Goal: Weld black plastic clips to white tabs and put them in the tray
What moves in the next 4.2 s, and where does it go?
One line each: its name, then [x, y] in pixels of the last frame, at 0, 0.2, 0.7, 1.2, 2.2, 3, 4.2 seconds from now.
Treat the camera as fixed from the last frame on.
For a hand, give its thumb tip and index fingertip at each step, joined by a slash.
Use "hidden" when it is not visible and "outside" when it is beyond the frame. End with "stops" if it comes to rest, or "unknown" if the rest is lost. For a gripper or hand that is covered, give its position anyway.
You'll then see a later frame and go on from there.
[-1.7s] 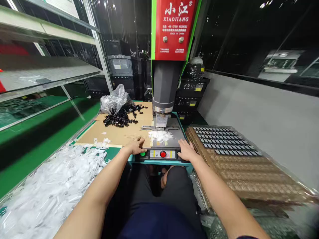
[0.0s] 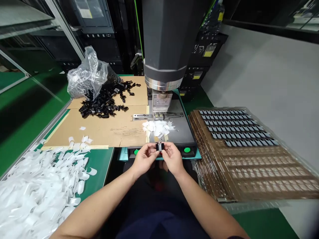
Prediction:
black clip with white tab: [158, 147] [160, 149] [160, 150] [158, 153] [173, 157] [223, 147] [220, 144]
black clip with white tab: [162, 146] [164, 149] [164, 150] [167, 151] [177, 160] [228, 146] [226, 144]
left hand: [159, 152]/[157, 146] [161, 154]/[159, 148] [162, 156]/[159, 150] [158, 151]/[161, 148] [167, 163]/[165, 159] [168, 164]/[168, 164] [168, 164]/[167, 165]
right hand: [161, 151]/[161, 144] [162, 152]/[163, 145] [161, 153]/[164, 147] [168, 151]/[167, 143] [175, 159]/[175, 153] [222, 145]/[225, 143] [185, 168]/[186, 170]

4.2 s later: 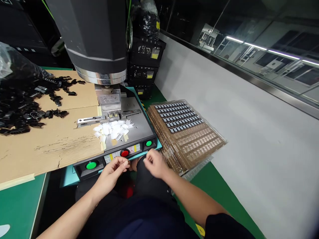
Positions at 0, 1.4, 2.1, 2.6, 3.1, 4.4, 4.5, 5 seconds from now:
white plastic tab: hidden [100, 132] [103, 119] [110, 114] [106, 111] hidden hidden hidden
white plastic tab: hidden [126, 128] [124, 116] [115, 113] [113, 111] hidden hidden hidden
pile of black plastic clips: [20, 108] [20, 108] [20, 108] [20, 108] [20, 108] [7, 109] [6, 109] [24, 111]
left hand: [126, 162]/[127, 163] [100, 139]/[100, 139] [102, 121]/[106, 120] [110, 118]/[112, 117] [92, 114]/[92, 109] unknown
right hand: [146, 159]/[147, 160] [128, 130]/[127, 131] [126, 117]/[123, 117] [116, 118]/[113, 111] [129, 117]/[127, 112] [135, 118]/[136, 116] stops

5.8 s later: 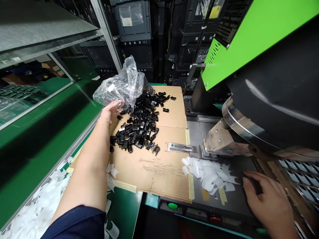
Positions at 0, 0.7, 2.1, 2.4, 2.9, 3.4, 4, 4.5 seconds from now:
pile of black plastic clips: [139, 126] [139, 126] hidden [144, 129] [147, 138] [144, 138] stops
left hand: [119, 102]/[123, 102] [127, 105]/[124, 105] unknown

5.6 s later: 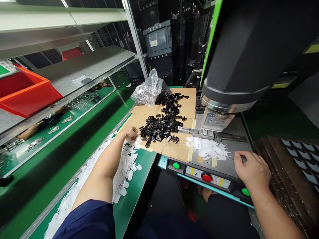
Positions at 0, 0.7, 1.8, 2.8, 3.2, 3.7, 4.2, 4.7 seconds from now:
black plastic clip: hidden hidden hidden [175, 137] [180, 138] [202, 135] [207, 137] [206, 134]
black plastic clip: hidden hidden hidden [202, 140] [213, 138] [211, 136] [213, 138] [211, 135]
left hand: [138, 137]/[136, 134] [136, 145]/[133, 144] [165, 147]/[162, 144] [177, 143]/[177, 141] [179, 144]/[179, 143] [202, 137]/[201, 134] [208, 143]/[205, 135] [177, 169]/[186, 159]
right hand: [238, 155]/[237, 155] [238, 155]/[237, 155] [205, 151]/[201, 147] [203, 143]/[201, 139] [213, 139]/[212, 136] [218, 144]/[212, 135] [218, 145]/[214, 135] [253, 196]/[251, 178]

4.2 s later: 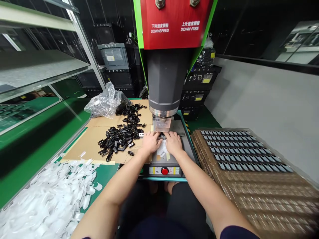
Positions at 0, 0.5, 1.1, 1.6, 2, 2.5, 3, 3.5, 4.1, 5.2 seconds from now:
black plastic clip: [131, 153] [131, 153] [130, 152] [138, 148] stops
black plastic clip: hidden hidden hidden hidden hidden [107, 153] [128, 150] stops
left hand: [161, 140]/[159, 134] [140, 170]/[147, 158] [129, 154]/[132, 149] [133, 144]/[134, 141] [131, 148]/[133, 146] [108, 157]/[105, 156] [126, 153]/[131, 152] [122, 152]/[123, 148] [114, 150]/[111, 149] [119, 154]/[119, 153]
right hand: [168, 139]/[164, 133] [190, 169]/[187, 158] [189, 168]/[187, 157] [189, 168]/[187, 157] [189, 165]/[187, 157] [186, 163]/[184, 156] [186, 164]/[183, 157] [184, 161]/[182, 155] stops

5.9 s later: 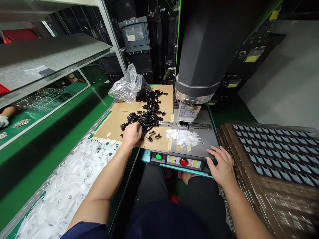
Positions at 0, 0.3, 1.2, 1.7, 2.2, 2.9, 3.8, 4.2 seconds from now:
black plastic clip: [182, 123] [182, 123] [181, 140] [182, 152] [177, 153] [181, 161] outside [285, 193]
black plastic clip: [186, 123] [186, 123] [191, 140] [186, 152] [189, 155] [191, 163] outside [301, 203]
left hand: [140, 127]/[140, 125] [164, 128]/[164, 125] [183, 143]/[180, 138] [184, 158]/[181, 152] [178, 153]/[178, 151] [181, 160]/[180, 155] [195, 208]/[187, 205] [192, 214]/[181, 215]
right hand: [210, 158]/[207, 151] [199, 141]/[197, 135] [189, 143]/[189, 137] [185, 156]/[186, 149] [190, 155]/[189, 148] [186, 166]/[187, 157] outside [286, 196]/[291, 195]

